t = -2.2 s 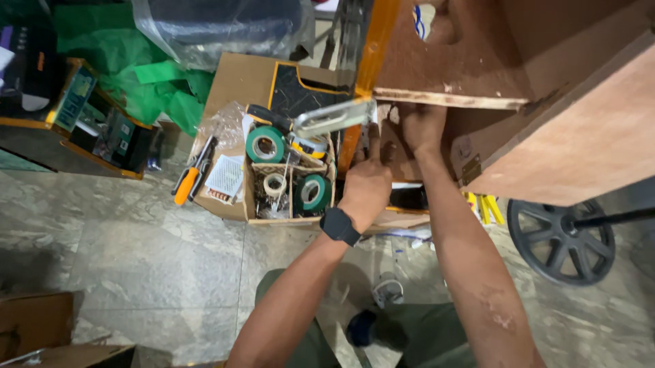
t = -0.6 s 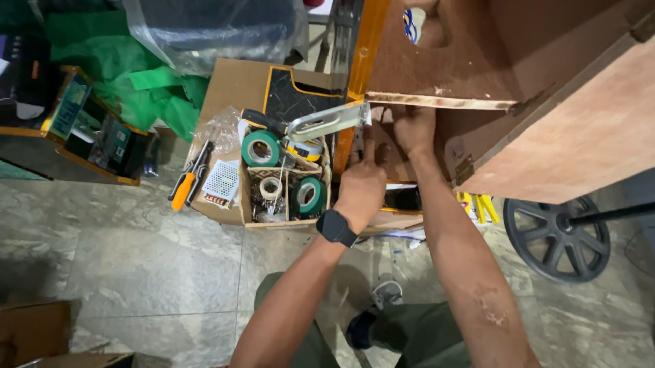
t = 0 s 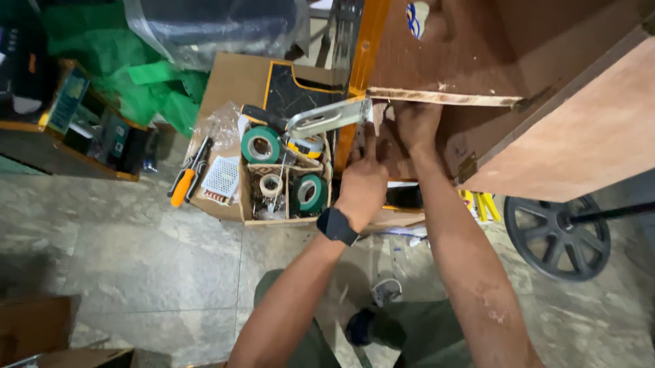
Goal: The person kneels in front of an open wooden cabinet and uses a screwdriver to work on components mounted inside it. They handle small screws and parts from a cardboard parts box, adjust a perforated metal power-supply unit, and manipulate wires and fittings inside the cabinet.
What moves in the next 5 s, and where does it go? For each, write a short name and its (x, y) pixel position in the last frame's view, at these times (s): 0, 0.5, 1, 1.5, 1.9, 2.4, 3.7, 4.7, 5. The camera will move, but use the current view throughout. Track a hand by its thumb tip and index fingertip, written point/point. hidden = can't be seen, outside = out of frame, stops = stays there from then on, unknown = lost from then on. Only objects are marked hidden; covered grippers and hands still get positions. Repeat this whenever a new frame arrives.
perforated metal power supply: (220, 178) (220, 178) (220, 178) (220, 178) (220, 178) (220, 178) (220, 178) (253, 165) (253, 168)
stubby red-handled screwdriver: hidden hidden hidden hidden hidden hidden (412, 125) (298, 178) (306, 180)
left hand: (373, 175)/(384, 142) (375, 174)/(382, 144) (374, 176)/(381, 144) (376, 172)/(381, 141) (374, 176)/(381, 139) (376, 174)/(385, 141) (396, 178)/(404, 152) (265, 177)/(237, 158) (268, 184)/(231, 166)
right hand: (394, 90)/(399, 83) (393, 93)/(398, 91) (389, 95)/(392, 91) (395, 88)/(399, 78) (393, 90)/(395, 83) (392, 90)/(400, 80) (399, 131)/(411, 117) (294, 184)/(299, 166) (304, 188)/(309, 169)

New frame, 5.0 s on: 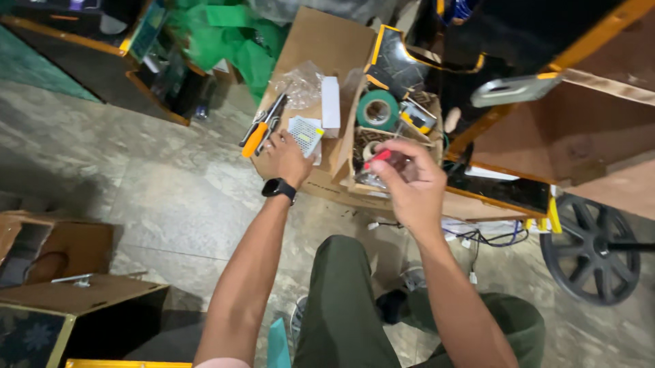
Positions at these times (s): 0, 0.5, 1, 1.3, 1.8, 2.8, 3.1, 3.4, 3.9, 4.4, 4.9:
perforated metal power supply: (305, 135) (298, 119) (400, 138) (475, 154) (495, 118) (498, 101) (497, 100) (496, 98) (490, 103) hidden hidden
stubby red-handled screwdriver: (382, 156) (364, 165) (429, 191) hidden hidden hidden hidden hidden (533, 101) hidden hidden
left hand: (315, 153)/(282, 128) (318, 137)/(275, 122) (407, 163)/(370, 138) (458, 184)/(445, 152) (462, 173)/(471, 158) (463, 172)/(467, 157) (459, 174)/(469, 159) (460, 178)/(469, 160) (484, 167)/(482, 133) (471, 173)/(463, 155) (483, 177)/(468, 164)
right hand: (378, 165)/(387, 146) (368, 164)/(361, 155) (398, 185)/(423, 146) (481, 176)/(492, 154) (473, 132)/(505, 121) (481, 111)/(505, 94) (478, 107)/(500, 93) (475, 108)/(497, 95) (511, 103)/(543, 83) (479, 81)/(474, 77) (473, 81)/(468, 76)

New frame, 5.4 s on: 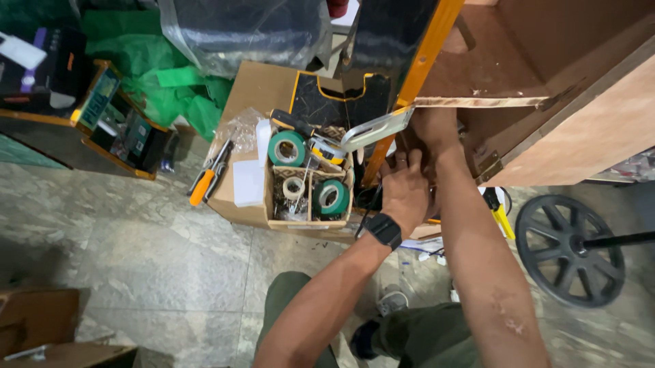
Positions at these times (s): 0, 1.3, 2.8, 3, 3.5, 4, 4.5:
perforated metal power supply: hidden hidden (414, 113) (415, 123) (415, 124) (418, 128) (421, 132)
left hand: (435, 197)/(423, 180) (424, 194)/(412, 175) (426, 186)/(413, 147) (424, 193)/(413, 147) (405, 186)/(410, 165) (424, 71)/(436, 64) (402, 190)/(397, 152)
right hand: (407, 99)/(405, 96) (403, 97)/(392, 89) (408, 135)/(422, 105) (408, 143)/(427, 111) (393, 142)/(422, 117) (407, 152)/(426, 121) (487, 97)/(457, 94)

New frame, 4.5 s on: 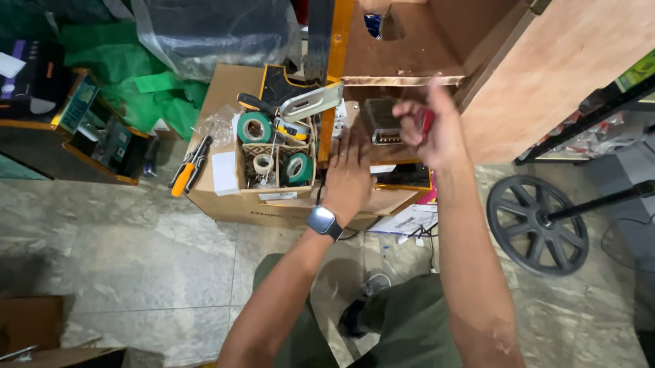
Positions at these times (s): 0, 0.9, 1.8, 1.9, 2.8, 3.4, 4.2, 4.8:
perforated metal power supply: (384, 120) (388, 119) (386, 115) (387, 115) (386, 114) (392, 108) hidden hidden
left hand: (373, 177)/(366, 141) (373, 166)/(368, 143) (397, 170)/(383, 148) (397, 167)/(382, 150) (394, 171)/(384, 155) (391, 169)/(383, 156) (392, 174)/(383, 163) (394, 171)/(388, 159)
right hand: (436, 84)/(413, 84) (372, 133)/(398, 105) (374, 133)/(390, 109) (371, 134)/(391, 112) (381, 133)/(391, 107) (393, 109)/(413, 84) (375, 95)/(373, 88) (377, 88)/(373, 89)

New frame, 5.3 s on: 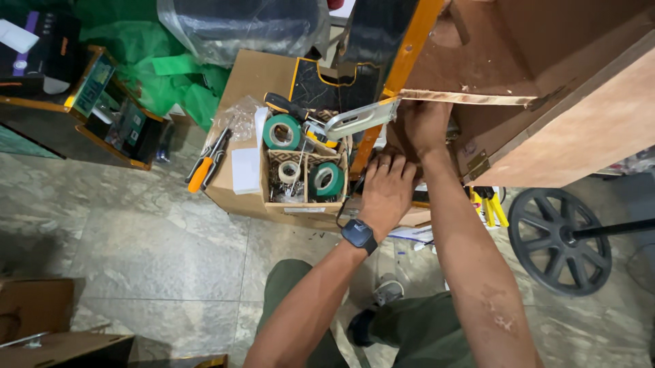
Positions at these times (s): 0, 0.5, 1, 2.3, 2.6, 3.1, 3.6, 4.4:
perforated metal power supply: hidden hidden hidden (419, 118) (417, 120) (415, 119) (417, 121) (407, 127)
right hand: (407, 91)/(403, 88) (404, 92)/(398, 88) (399, 93)/(395, 87) (413, 143)/(423, 108) (410, 143)/(420, 108) (405, 141)/(419, 109) (395, 140)/(417, 118) (392, 137)/(405, 124)

